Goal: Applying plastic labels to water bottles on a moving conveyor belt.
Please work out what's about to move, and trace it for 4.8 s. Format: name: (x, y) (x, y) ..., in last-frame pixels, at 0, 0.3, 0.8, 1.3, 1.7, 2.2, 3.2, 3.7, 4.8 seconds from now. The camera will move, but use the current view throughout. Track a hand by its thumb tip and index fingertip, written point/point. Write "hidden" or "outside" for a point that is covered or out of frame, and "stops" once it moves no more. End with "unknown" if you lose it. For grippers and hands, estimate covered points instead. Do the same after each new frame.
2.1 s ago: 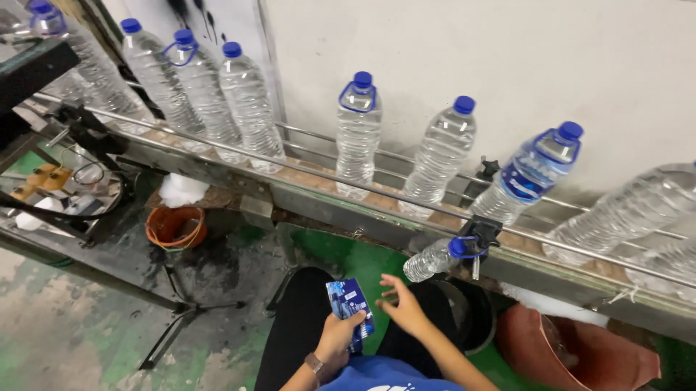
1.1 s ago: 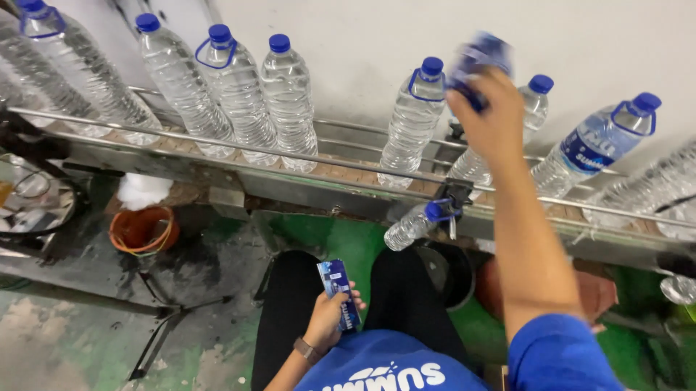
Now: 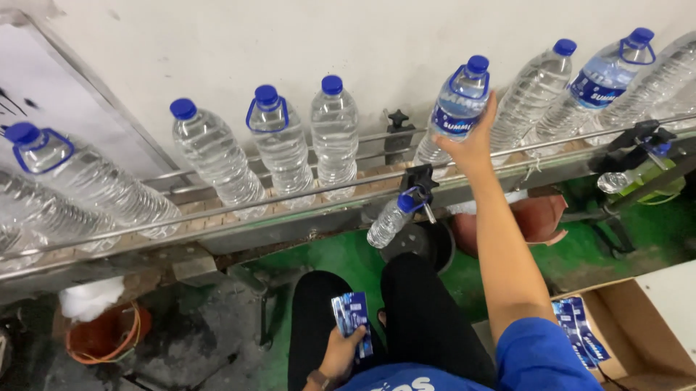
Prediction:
stack of blue plastic labels: (352, 321) (343, 303) (344, 287) (365, 291) (362, 289) (357, 289) (358, 250) (272, 157) (349, 291)
blue plastic sleeve label: (457, 111) (493, 91) (493, 91) (493, 91) (493, 91) (493, 91) (493, 91) hidden hidden
blue plastic sleeve label: hidden hidden (364, 272) (424, 57) (470, 51) (497, 60) (577, 70) stops
blue plastic sleeve label: hidden hidden hidden hidden hidden hidden hidden (431, 40) (653, 57)
left hand: (363, 327)/(363, 322) (359, 303)/(354, 298) (351, 278)/(355, 282) (375, 292)/(371, 287) (371, 288)/(368, 284) (365, 288)/(362, 284) (374, 246)/(371, 245) (321, 149)/(266, 145) (363, 292)/(357, 286)
right hand: (434, 136)/(494, 92) (365, 280)/(367, 267) (367, 278)/(367, 278) (388, 92)/(390, 77) (434, 85)/(454, 50) (457, 92)/(521, 38) (377, 256)/(378, 214) (393, 76)/(404, 76) (368, 285)/(368, 266)

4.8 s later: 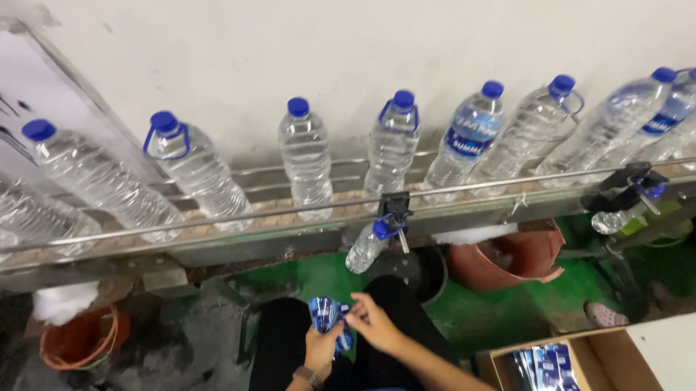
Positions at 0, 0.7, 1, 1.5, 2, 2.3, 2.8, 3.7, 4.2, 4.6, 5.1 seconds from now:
stack of blue plastic labels: (328, 320) (333, 323) (332, 319) (335, 323) (331, 318) (335, 305) (342, 307) (318, 299) (321, 308) (302, 318) (280, 308)
blue plastic sleeve label: hidden (415, 100) (392, 111) (450, 136) (489, 129) (535, 137) (535, 137) (535, 137) (535, 137) hidden hidden
blue plastic sleeve label: hidden hidden hidden hidden hidden hidden (439, 97) (512, 157) stops
blue plastic sleeve label: hidden hidden hidden hidden hidden hidden hidden (325, 298) (321, 94) (355, 153) (406, 151)
left hand: (343, 323)/(338, 315) (345, 324)/(347, 320) (343, 320)/(341, 314) (345, 323)/(343, 317) (343, 318)/(341, 313) (348, 302)/(344, 296) (352, 302)/(361, 295) (333, 291)/(332, 285) (337, 311)/(341, 308) (322, 317)/(317, 314) (291, 300)/(298, 292)
right hand: (347, 317)/(350, 296) (397, 117)/(401, 107) (385, 128)/(413, 82) (428, 145)/(486, 96) (467, 140)/(534, 92) (367, 285)/(374, 273) (420, 112)/(424, 103) (334, 302)/(332, 291) (333, 117)/(335, 107) (348, 167)/(402, 116) (307, 303)/(308, 301)

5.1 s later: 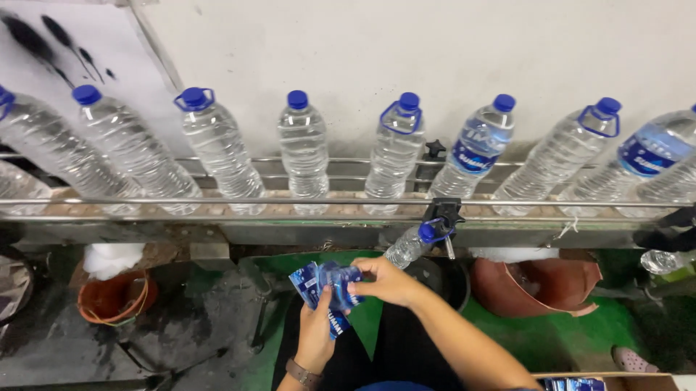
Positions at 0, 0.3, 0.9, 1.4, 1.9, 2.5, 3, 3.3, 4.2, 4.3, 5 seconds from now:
stack of blue plastic labels: (315, 292) (333, 309) (327, 310) (301, 304) (322, 325) (353, 315) (346, 309) (344, 306) hidden hidden (361, 316)
blue plastic sleeve label: (343, 285) (369, 88) (385, 152) (548, 151) (548, 151) (548, 151) (548, 151) (548, 151) hidden hidden hidden
blue plastic sleeve label: hidden hidden hidden (314, 285) (282, 123) (633, 159) stops
blue plastic sleeve label: hidden hidden hidden hidden hidden hidden hidden hidden (321, 116) (322, 132) (432, 144)
left hand: (327, 286)/(334, 280) (341, 306)/(349, 299) (341, 307)/(338, 302) (314, 295)/(319, 298) (336, 325)/(333, 320) (368, 311)/(364, 305) (357, 310)/(356, 308) (354, 300)/(354, 311) unknown
right hand: (347, 290)/(347, 288) (348, 115)/(355, 104) (371, 165)/(430, 123) (331, 291)/(322, 289) (297, 134)/(305, 95) (349, 280)/(362, 250) (350, 301)/(354, 296) (349, 297)/(354, 295) (359, 100)/(365, 83) (362, 118)/(373, 83) (404, 154)/(460, 115)

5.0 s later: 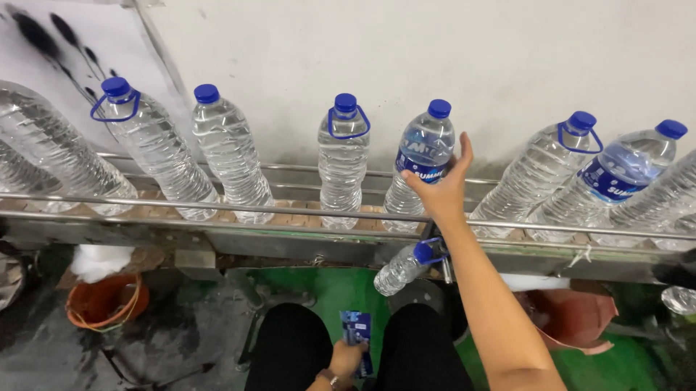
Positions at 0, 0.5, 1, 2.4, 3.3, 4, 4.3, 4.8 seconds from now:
stack of blue plastic labels: (357, 339) (355, 334) (353, 329) (360, 325) (351, 329) (361, 326) stops
blue plastic sleeve label: (424, 157) (503, 162) (503, 162) (503, 162) hidden hidden hidden hidden
blue plastic sleeve label: hidden hidden hidden (489, 157) (638, 185) stops
blue plastic sleeve label: hidden hidden hidden hidden (367, 324) (466, 137) (496, 148) (543, 159)
left hand: (368, 344)/(364, 339) (366, 337)/(365, 335) (363, 335)/(362, 329) (374, 328)/(371, 323) (358, 316)/(372, 314) (376, 331)/(373, 323) stops
right hand: (405, 171)/(464, 134) (377, 315)/(390, 297) (358, 315)/(362, 307) (460, 160)/(534, 128) (371, 332)/(374, 336) (444, 153)/(484, 104) (468, 150)/(558, 118) (513, 168)/(601, 133)

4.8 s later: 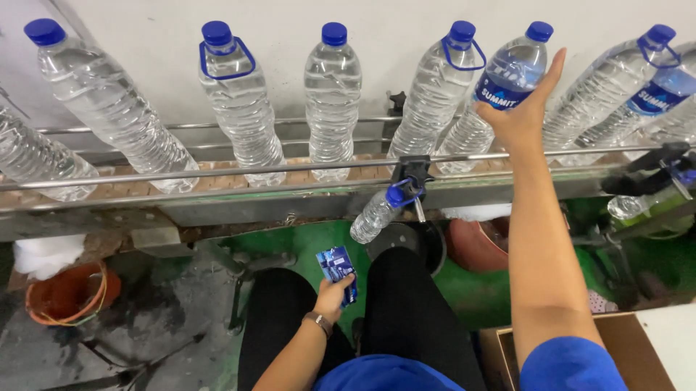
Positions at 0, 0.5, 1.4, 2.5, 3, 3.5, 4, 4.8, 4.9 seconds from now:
stack of blue plastic labels: (337, 273) (339, 270) (354, 265) (351, 270) (345, 274) (313, 262) (336, 274) (299, 277) (298, 277)
blue plastic sleeve label: (508, 85) (548, 89) (548, 89) (548, 89) hidden hidden hidden hidden hidden
blue plastic sleeve label: hidden hidden (491, 52) (668, 75) (668, 75) (668, 75) hidden hidden hidden
blue plastic sleeve label: hidden hidden hidden outside (515, 18) outside stops
blue plastic sleeve label: hidden hidden hidden hidden hidden (342, 255) (341, 31) (435, 100) (435, 100)
left hand: (353, 274)/(351, 271) (353, 268)/(350, 266) (373, 264)/(369, 260) (368, 269)/(363, 265) (358, 272)/(354, 266) (329, 253)/(332, 246) (353, 275)/(350, 271) (312, 265)/(316, 257) (308, 266)/(317, 265)
right hand: (478, 99)/(565, 51) (478, 149)/(551, 131) (463, 82)/(519, 27) (420, 43)/(428, 25) (469, 60)/(498, 36) (346, 264)/(345, 263) (331, 50)/(341, 33) (324, 273)/(320, 272) (325, 267)/(317, 265)

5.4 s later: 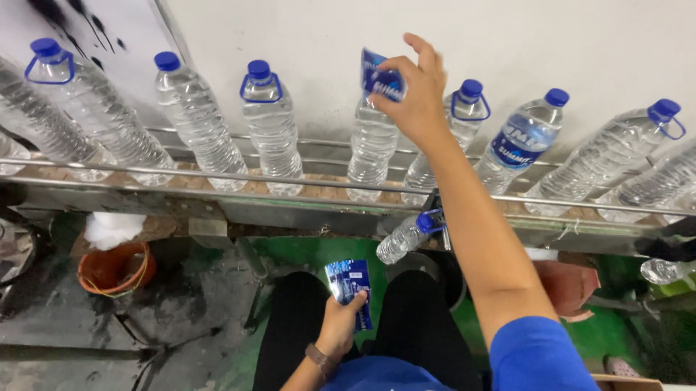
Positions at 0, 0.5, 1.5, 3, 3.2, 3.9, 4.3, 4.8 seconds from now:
stack of blue plastic labels: (349, 291) (366, 291) (342, 285) (346, 281) (351, 284) (361, 281) stops
blue plastic sleeve label: (383, 78) (424, 136) (664, 147) (664, 147) (664, 147) hidden hidden hidden
blue plastic sleeve label: hidden hidden (355, 284) (498, 134) stops
blue plastic sleeve label: hidden hidden hidden hidden hidden (488, 93) (453, 101) (496, 110)
left hand: (364, 292)/(362, 284) (377, 291)/(375, 285) (353, 276)/(353, 288) (360, 285)/(356, 287) (364, 281)/(361, 281) (368, 280)/(374, 276) (369, 281)/(366, 281) (368, 284)/(366, 281)
right hand: (370, 97)/(379, 76) (405, 155)/(458, 117) (353, 283)/(352, 287) (360, 284)/(372, 262) (359, 278)/(369, 257) (460, 111)/(472, 104) (434, 119)/(482, 74) (468, 124)/(536, 92)

